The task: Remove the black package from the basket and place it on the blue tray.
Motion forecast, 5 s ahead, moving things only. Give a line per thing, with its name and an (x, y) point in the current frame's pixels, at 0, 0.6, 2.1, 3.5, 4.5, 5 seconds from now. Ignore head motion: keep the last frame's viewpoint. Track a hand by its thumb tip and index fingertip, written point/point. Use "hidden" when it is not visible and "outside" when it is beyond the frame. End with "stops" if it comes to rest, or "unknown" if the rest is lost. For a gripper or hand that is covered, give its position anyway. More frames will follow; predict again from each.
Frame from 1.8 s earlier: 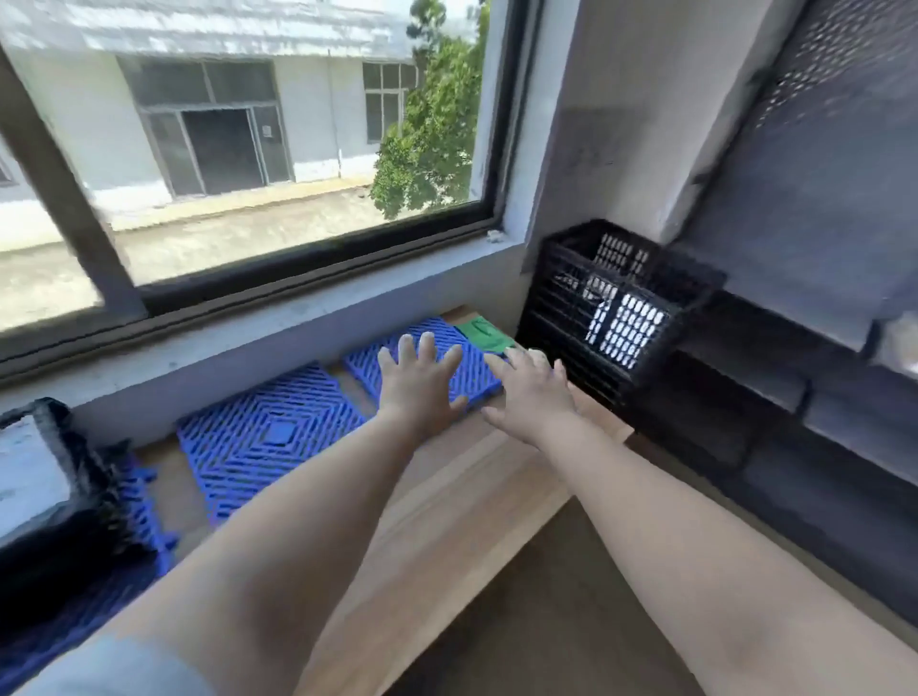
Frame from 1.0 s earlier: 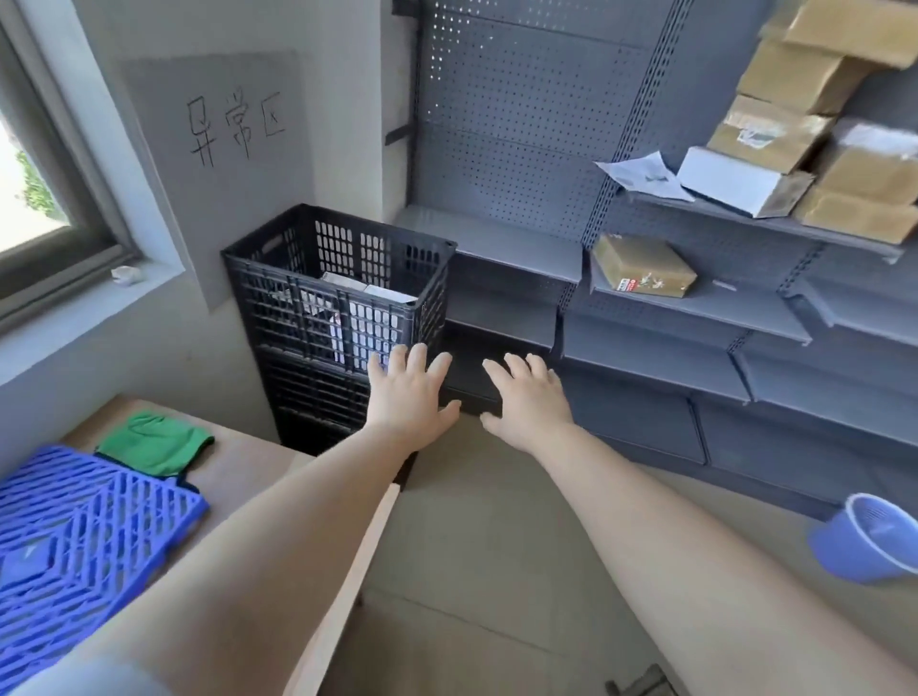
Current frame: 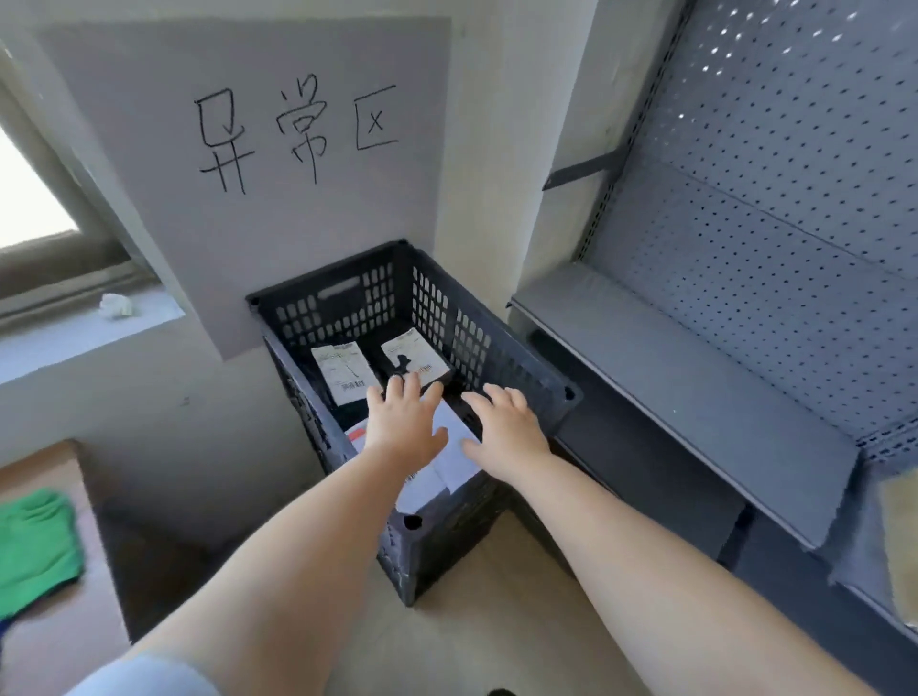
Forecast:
black package with creased white label: (346, 375) (346, 375) (353, 349) hidden hidden hidden
left hand: (447, 423)/(433, 379) (378, 382)/(356, 338) (297, 343)/(329, 350) unknown
right hand: (464, 434)/(469, 388) (388, 363)/(383, 334) (415, 274)/(380, 310) unknown

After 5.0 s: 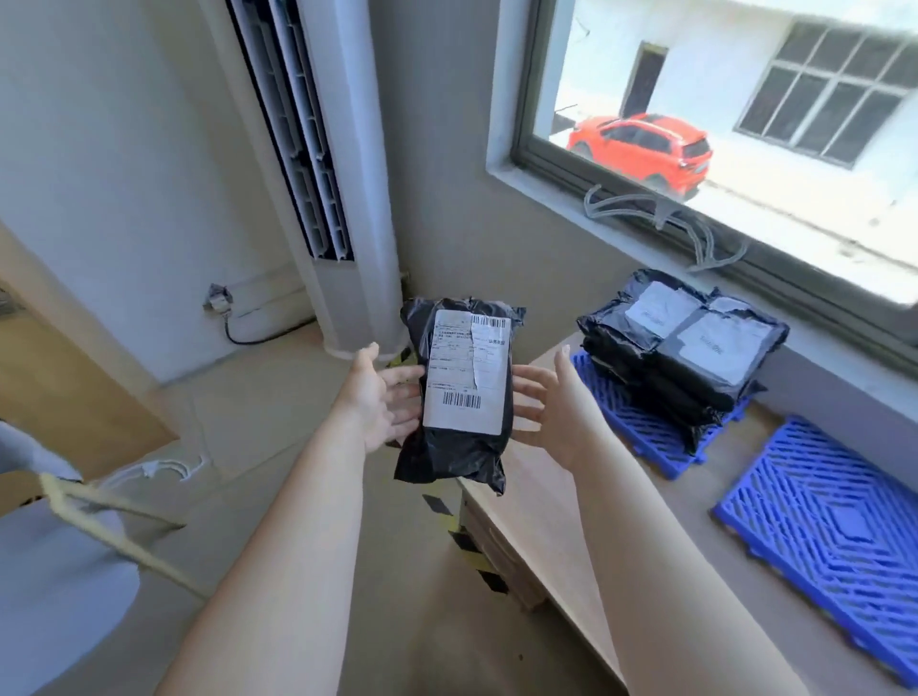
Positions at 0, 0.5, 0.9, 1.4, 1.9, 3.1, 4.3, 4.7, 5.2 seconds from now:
black package with creased white label: (463, 390) (620, 309) (651, 238) (655, 214) (647, 215) hidden hidden hidden hidden
left hand: (378, 349)/(429, 376) (559, 274)/(587, 303) (604, 227)/(626, 253) (631, 255)/(640, 285) (650, 240)/(651, 251) outside unknown
right hand: (561, 349)/(506, 376) (715, 309)/(652, 319) (740, 265)/(680, 278) (726, 277)/(689, 297) (719, 278)/(716, 286) outside unknown

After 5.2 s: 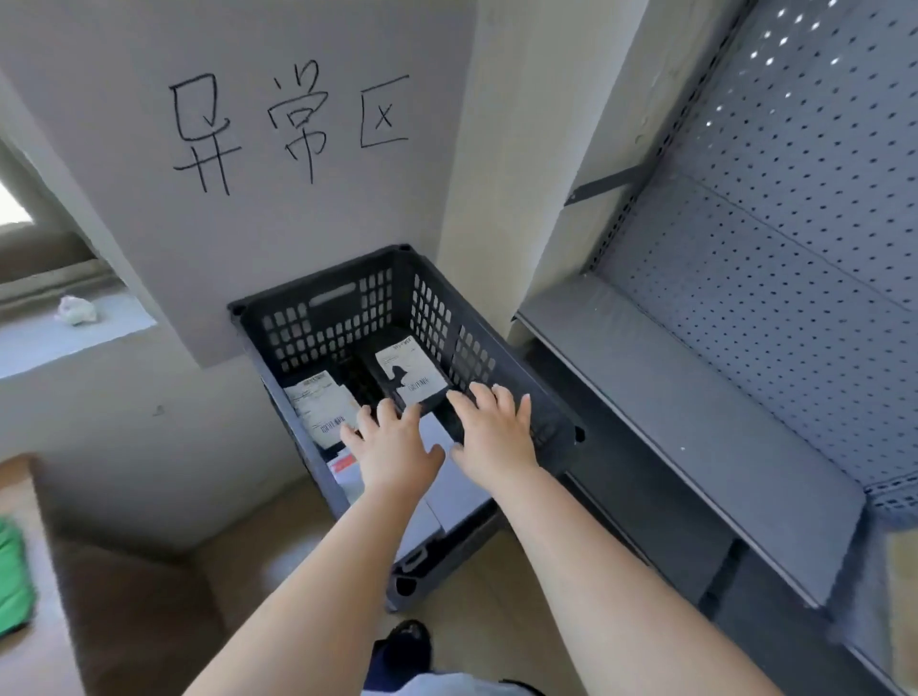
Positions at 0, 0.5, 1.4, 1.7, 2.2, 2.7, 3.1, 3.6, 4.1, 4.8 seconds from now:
black package with torn-hole label: (409, 370) (409, 370) (407, 367) (403, 377) (381, 364) (375, 325) (359, 307) (296, 403) outside hidden
left hand: (442, 438)/(415, 402) (383, 368)/(344, 346) (358, 372)/(360, 380) (356, 376)/(366, 382) (325, 360)/(356, 366) (301, 324)/(337, 328) (276, 327)/(319, 321) (204, 497)/(259, 443) outside unknown
right hand: (451, 437)/(454, 387) (427, 374)/(416, 337) (417, 327)/(409, 347) (421, 327)/(411, 355) (431, 307)/(401, 340) (449, 263)/(398, 307) (441, 238)/(380, 287) (364, 271)/(323, 353) (96, 588)/outside unknown

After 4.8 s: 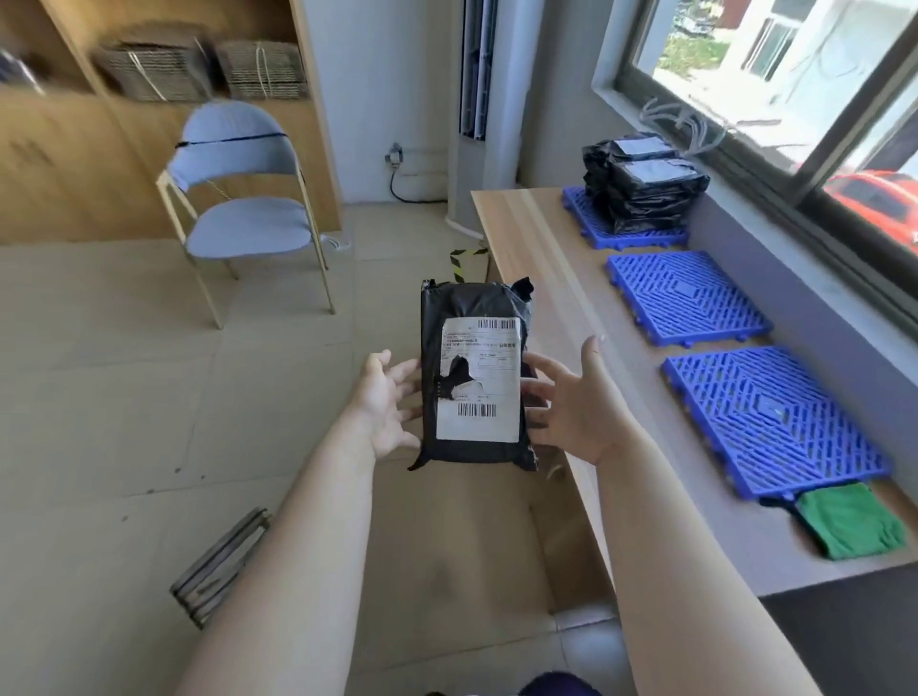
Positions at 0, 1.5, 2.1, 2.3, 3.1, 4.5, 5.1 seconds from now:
black package with torn-hole label: (476, 375) (438, 115) (578, 86) (613, 79) (632, 103) (630, 100) hidden
left hand: (388, 356)/(427, 363) (401, 89)/(420, 119) (558, 67)/(572, 94) (595, 61)/(609, 88) (638, 95)/(635, 126) (601, 165)/(635, 159) (458, 254)/(492, 258)
right hand: (591, 334)/(515, 360) (474, 94)/(454, 119) (616, 79)/(594, 97) (656, 72)/(629, 90) (675, 100)/(645, 123) (596, 171)/(632, 169) (433, 266)/(445, 283)

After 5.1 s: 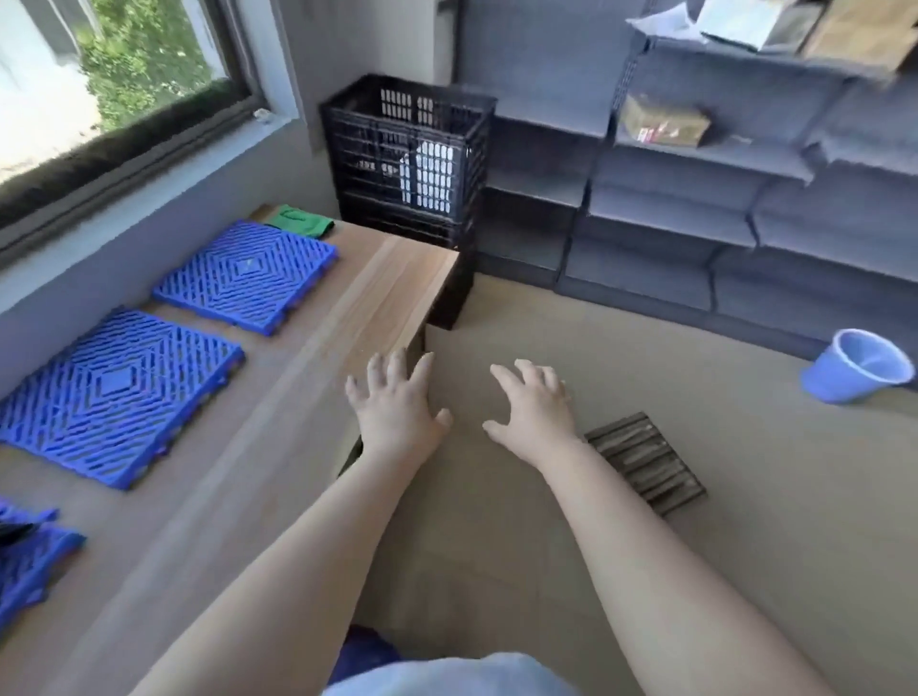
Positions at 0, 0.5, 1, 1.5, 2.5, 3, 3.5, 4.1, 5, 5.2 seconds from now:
black package with cracked white label: hidden hidden hidden hidden (374, 164) (374, 164) (373, 164) (386, 164) (389, 102) (386, 75)
left hand: (448, 405)/(429, 349) (518, 352)/(509, 317) (518, 209)/(506, 182) (523, 132)/(504, 111) (432, 119)/(413, 115) (409, 141)/(385, 137) (373, 156)/(358, 166) (373, 160)/(375, 168) (375, 105)/(378, 103) (371, 73)/(372, 75)
right hand: (484, 419)/(494, 362) (543, 363)/(556, 329) (529, 224)/(541, 197) (541, 140)/(542, 117) (443, 112)/(427, 101) (411, 130)/(391, 128) (379, 146)/(378, 163) (388, 138)/(386, 159) (392, 72)/(385, 94) (394, 43)/(382, 65)

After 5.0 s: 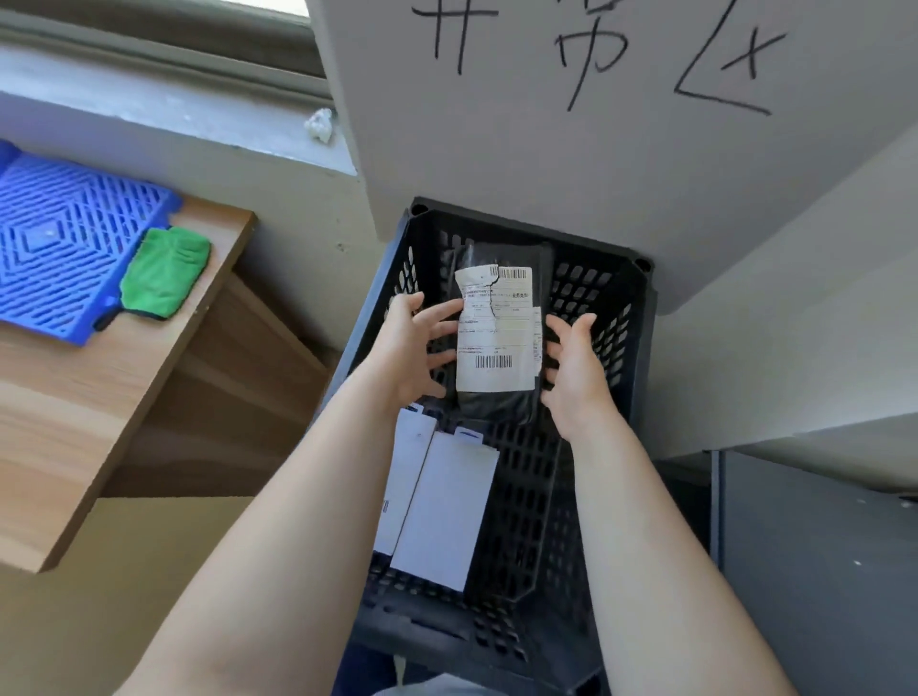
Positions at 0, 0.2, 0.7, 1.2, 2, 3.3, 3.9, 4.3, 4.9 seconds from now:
black package with cracked white label: (496, 330) (470, 298) outside outside outside outside outside outside outside
left hand: (420, 303)/(466, 307) (378, 259)/(435, 265) outside outside outside outside outside outside outside
right hand: (588, 311)/(543, 313) (590, 282)/(526, 277) outside outside outside outside outside outside outside

